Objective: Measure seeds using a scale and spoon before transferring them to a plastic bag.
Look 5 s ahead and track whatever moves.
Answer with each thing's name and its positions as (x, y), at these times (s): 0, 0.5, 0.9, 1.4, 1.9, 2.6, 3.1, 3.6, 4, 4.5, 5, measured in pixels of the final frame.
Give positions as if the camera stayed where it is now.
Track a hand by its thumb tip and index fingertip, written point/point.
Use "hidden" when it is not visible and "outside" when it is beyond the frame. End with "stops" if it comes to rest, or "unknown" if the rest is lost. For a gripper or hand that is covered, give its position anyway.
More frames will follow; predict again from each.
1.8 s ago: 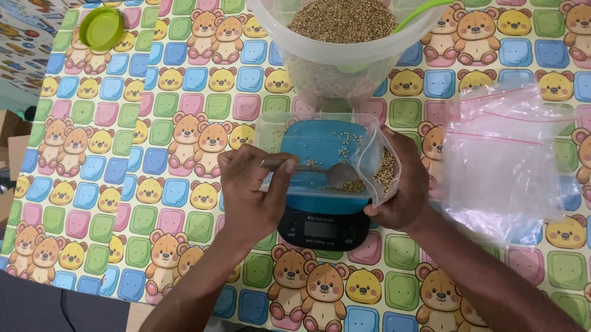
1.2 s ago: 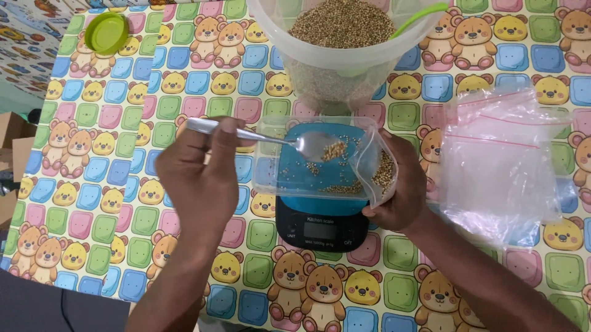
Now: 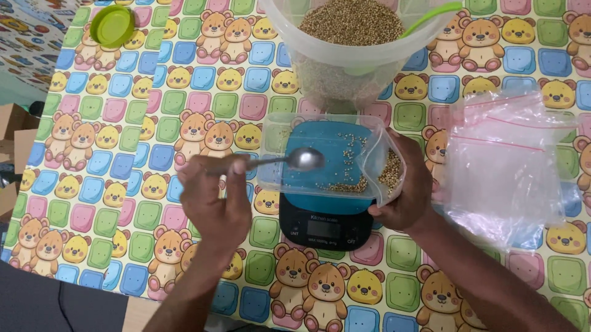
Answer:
metal spoon: (268, 161) (300, 168) (309, 165) (285, 138) (289, 144) (316, 172) (293, 151) (346, 170) (296, 148) (319, 153) (284, 167)
left hand: (235, 159)/(250, 167) (278, 151)/(281, 167) (282, 146)/(291, 158) (255, 123)/(266, 128) (262, 140)/(265, 149) (293, 157)/(304, 166) (256, 128)/(273, 145) (324, 166)/(330, 161) (276, 149)/(285, 149) (299, 150)/(309, 150) (264, 161)/(275, 164)
right hand: (361, 217)/(391, 129) (364, 216)/(392, 129) (362, 218)/(391, 127) (367, 211)/(387, 135) (364, 215)/(390, 129) (361, 218)/(390, 132) (363, 217)/(391, 131) (372, 211)/(388, 136) (360, 221)/(392, 128) stops

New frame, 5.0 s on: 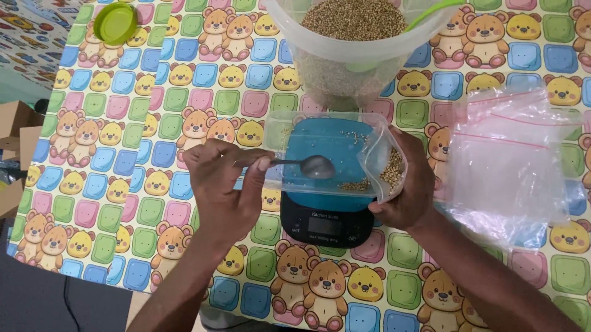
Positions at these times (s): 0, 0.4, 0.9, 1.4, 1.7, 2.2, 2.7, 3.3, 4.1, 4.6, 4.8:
metal spoon: (284, 162) (313, 169) (305, 165) (313, 148) (280, 159) (318, 155) (313, 169) (273, 142) (270, 163) (289, 161) (281, 159)
left hand: (264, 156)/(275, 160) (290, 154)/(293, 166) (273, 145)/(284, 159) (294, 144)/(300, 148) (255, 160)/(260, 157) (308, 146)/(316, 144) (294, 149)/(300, 160) (234, 121)/(253, 135) (241, 158)/(252, 161) (252, 155)/(268, 147) (248, 153)/(263, 137)

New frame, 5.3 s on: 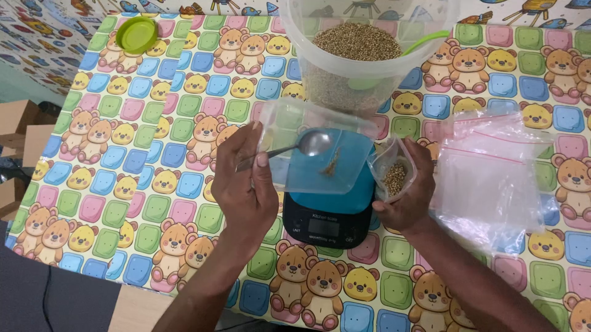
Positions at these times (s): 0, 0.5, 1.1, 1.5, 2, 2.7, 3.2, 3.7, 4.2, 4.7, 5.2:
metal spoon: (284, 149) (277, 153) (277, 142) (328, 149) (337, 168) (369, 178) (372, 183) (373, 186) (372, 186) (374, 191) (374, 200)
clear rectangular plastic container: (314, 148) (308, 148) (321, 127) (360, 135) (364, 142) (364, 123) (368, 118) (369, 123) (366, 121) (367, 125) (365, 127)
left hand: (260, 153)/(263, 122) (250, 159)/(251, 126) (247, 156)/(236, 113) (316, 172)/(311, 136) (326, 183)/(322, 156) (369, 215)/(369, 206) (372, 221)/(372, 217) (373, 224)/(372, 224) (372, 219)/(375, 218) (373, 230)/(372, 226) (368, 240)/(371, 238)
right hand: (366, 209)/(408, 140) (365, 219)/(402, 138) (400, 165)/(408, 147) (395, 160)/(400, 173) (400, 161)/(400, 166) (407, 159)/(407, 165) (410, 159)/(408, 165) (409, 157)/(411, 161) (411, 158)/(413, 164) (412, 159)/(415, 164) (414, 158)/(419, 167)

